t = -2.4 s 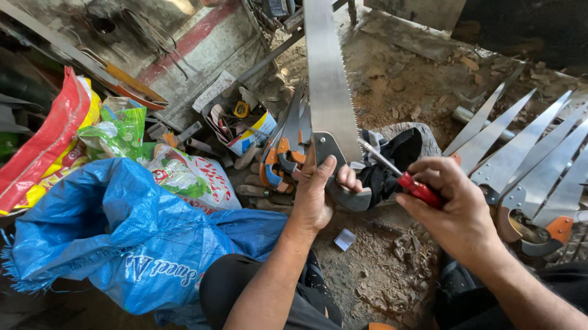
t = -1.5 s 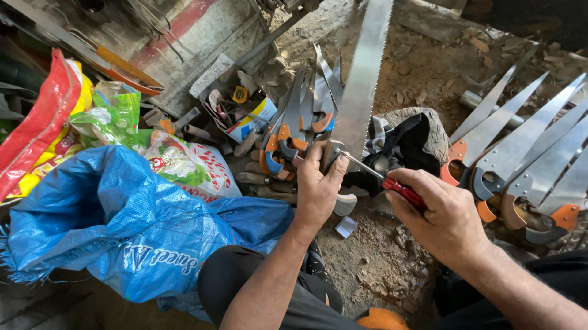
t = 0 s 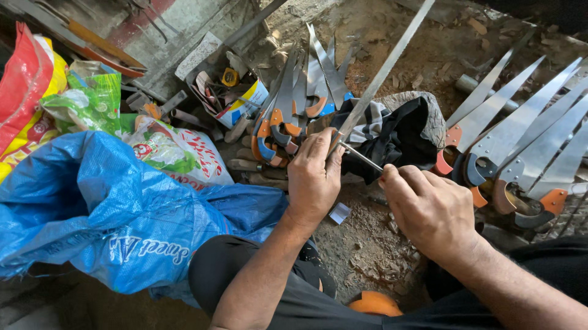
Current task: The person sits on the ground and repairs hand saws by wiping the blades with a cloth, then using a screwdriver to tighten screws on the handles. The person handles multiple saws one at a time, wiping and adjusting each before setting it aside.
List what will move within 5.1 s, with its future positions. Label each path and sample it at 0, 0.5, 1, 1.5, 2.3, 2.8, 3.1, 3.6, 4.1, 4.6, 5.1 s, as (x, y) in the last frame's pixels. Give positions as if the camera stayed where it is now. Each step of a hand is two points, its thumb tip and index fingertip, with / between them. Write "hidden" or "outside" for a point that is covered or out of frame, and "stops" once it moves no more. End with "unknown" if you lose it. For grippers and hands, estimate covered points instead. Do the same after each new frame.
hand saw with dark grey handle: (366, 99) (371, 84) (372, 89) (371, 89) (386, 83) (382, 81) (381, 89) stops
red-handled screwdriver: (384, 171) (382, 167) (385, 163) (384, 171) (394, 167) (390, 162) (391, 162) (392, 170) (389, 162) (392, 169) (389, 161)
left hand: (342, 148)/(333, 127) (337, 145)/(331, 127) (343, 143)/(336, 122) (341, 143)/(335, 123) (351, 133)/(347, 107) (350, 134)/(343, 110) (352, 136)/(347, 111) (347, 139)/(343, 115) (350, 139)/(344, 114) stops
right hand: (382, 182)/(387, 171) (380, 176)/(382, 168) (383, 176)/(383, 161) (382, 175)/(383, 163) (401, 162)/(389, 158) (393, 178)/(386, 154) (397, 181)/(394, 161) (390, 181)/(387, 160) (394, 176)/(389, 157) (390, 174)/(385, 155) (390, 178)/(384, 155)

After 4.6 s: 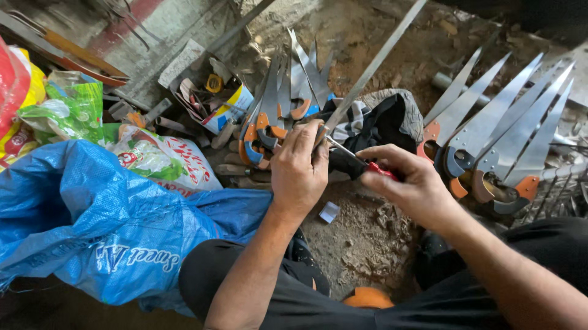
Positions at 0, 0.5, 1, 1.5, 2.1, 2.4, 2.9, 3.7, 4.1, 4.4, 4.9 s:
hand saw with dark grey handle: (354, 93) (354, 92) (353, 97) (357, 99) (349, 93) (350, 95) (348, 98) (352, 96) (345, 106) (347, 107) (348, 102)
left hand: (325, 138)/(319, 116) (329, 140)/(321, 117) (328, 141)/(322, 117) (327, 142)/(321, 121) (326, 142)/(320, 119) (325, 143)/(320, 120) (324, 144)/(319, 121) stops
right hand: (368, 171)/(361, 152) (368, 174)/(360, 152) (366, 175)/(361, 155) (366, 176)/(359, 155) (365, 175)/(356, 151) (364, 175)/(357, 154) (366, 167)/(355, 154) (364, 176)/(356, 156) (362, 174)/(349, 163) (361, 171)/(349, 158) (364, 174)/(356, 152)

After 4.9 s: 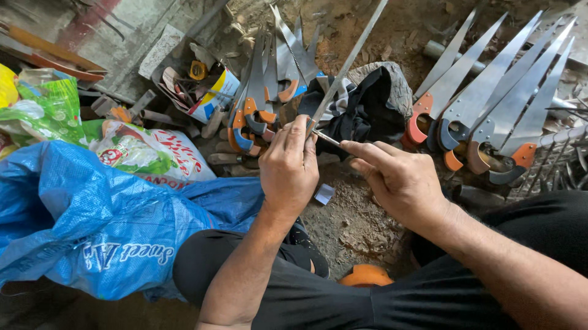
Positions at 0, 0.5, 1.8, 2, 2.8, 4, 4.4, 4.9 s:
hand saw with dark grey handle: (334, 87) (332, 88) (360, 78) (345, 73) (330, 71) (325, 76) (340, 90) (300, 68)
red-handled screwdriver: (351, 151) (351, 155) (430, 91) (374, 144) (364, 155) (360, 160) (359, 160) (392, 110)
left hand: (312, 137)/(304, 114) (311, 136)/(303, 112) (333, 143)/(335, 131) (319, 138)/(318, 127) (311, 134)/(305, 125) (308, 137)/(296, 117) (320, 142)/(316, 133) (298, 123)/(296, 123)
right hand: (354, 164)/(344, 142) (354, 162)/(340, 149) (397, 106)/(411, 84) (377, 158)/(382, 130) (368, 167)/(364, 144) (363, 172)/(361, 152) (356, 172)/(356, 154) (375, 123)/(383, 110)

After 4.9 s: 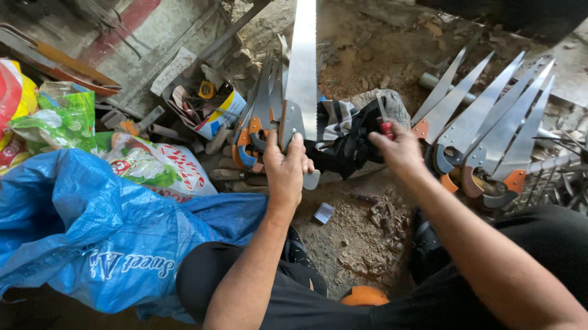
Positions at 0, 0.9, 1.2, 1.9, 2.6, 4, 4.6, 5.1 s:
hand saw with dark grey handle: (301, 84) (332, 66) (363, 85) (363, 107) (362, 110) (363, 112) (361, 110) (369, 98)
red-handled screwdriver: (386, 125) (369, 144) (361, 152) (376, 148) (373, 150) (376, 154) (378, 151) (368, 145)
black and white cloth: (349, 134) (343, 136) (316, 133) stops
left hand: (299, 134)/(297, 134) (323, 117)/(320, 108) (345, 125)/(342, 122) (344, 137)/(338, 131) (345, 137)/(339, 134) (345, 141)/(337, 130) stops
right hand: (370, 136)/(377, 124) (365, 152)/(373, 139) (359, 161)/(366, 143) (375, 157)/(378, 144) (373, 157)/(373, 144) (372, 157)/(371, 145) (377, 151)/(375, 150) (383, 163)/(365, 141)

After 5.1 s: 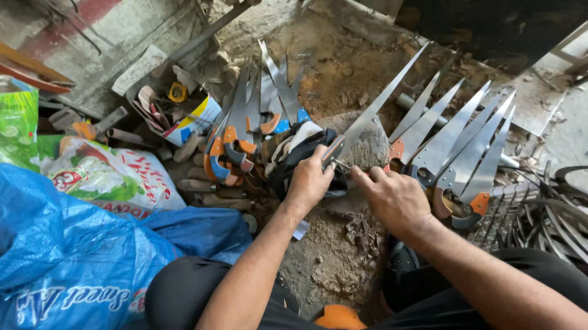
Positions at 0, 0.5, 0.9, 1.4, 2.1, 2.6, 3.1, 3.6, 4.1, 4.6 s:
hand saw with dark grey handle: (360, 122) (355, 126) (359, 128) (360, 127) (361, 115) (360, 125) (363, 125) (357, 126) (341, 118) (273, 121)
red-handled screwdriver: (358, 173) (366, 182) (361, 175) (367, 178) (362, 174) (365, 181) (372, 183) (363, 179) (369, 210) (338, 233)
left hand: (334, 165)/(326, 155) (335, 162)/(326, 155) (336, 164)/(325, 156) (337, 161)/(329, 149) (334, 162)/(326, 151) (335, 162)/(329, 155) (338, 161)/(330, 149) (338, 159)/(330, 151) (327, 146)/(323, 143) (283, 159)/(304, 172)
right hand: (373, 193)/(356, 169) (366, 177)/(357, 173) (371, 189)/(357, 169) (365, 179)/(361, 164) (358, 178)/(355, 167) (358, 177)/(351, 169) (362, 180)/(358, 162) (357, 176)/(353, 168) (369, 217)/(368, 210) (339, 222)/(337, 211)

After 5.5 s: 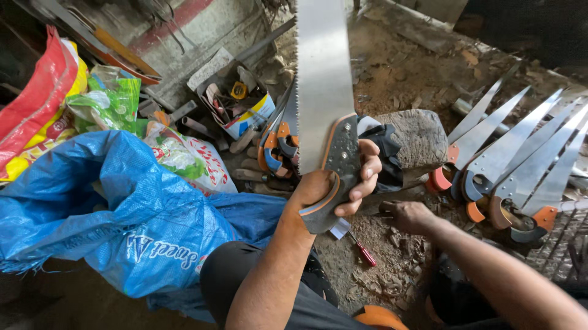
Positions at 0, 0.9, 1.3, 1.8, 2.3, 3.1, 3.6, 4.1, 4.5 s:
hand saw with dark grey handle: (326, 105) (366, 118) (362, 116) (382, 122) (373, 104) (423, 123) stops
small metal knife: (384, 214) (450, 178) (452, 187) (457, 171) (451, 179) (425, 177) (419, 179) (421, 173) (417, 183)
left hand: (334, 151)/(373, 154) (361, 150)/(401, 161) (363, 149)/(396, 168) (354, 148)/(375, 162) (312, 135)/(344, 128) (342, 149)/(378, 151) (347, 150)/(383, 154) stops
right hand: (384, 223)/(382, 210) (428, 178)/(420, 161) (427, 187)/(420, 170) (440, 180)/(436, 166) (431, 183)/(429, 164) (409, 188)/(394, 172) stops

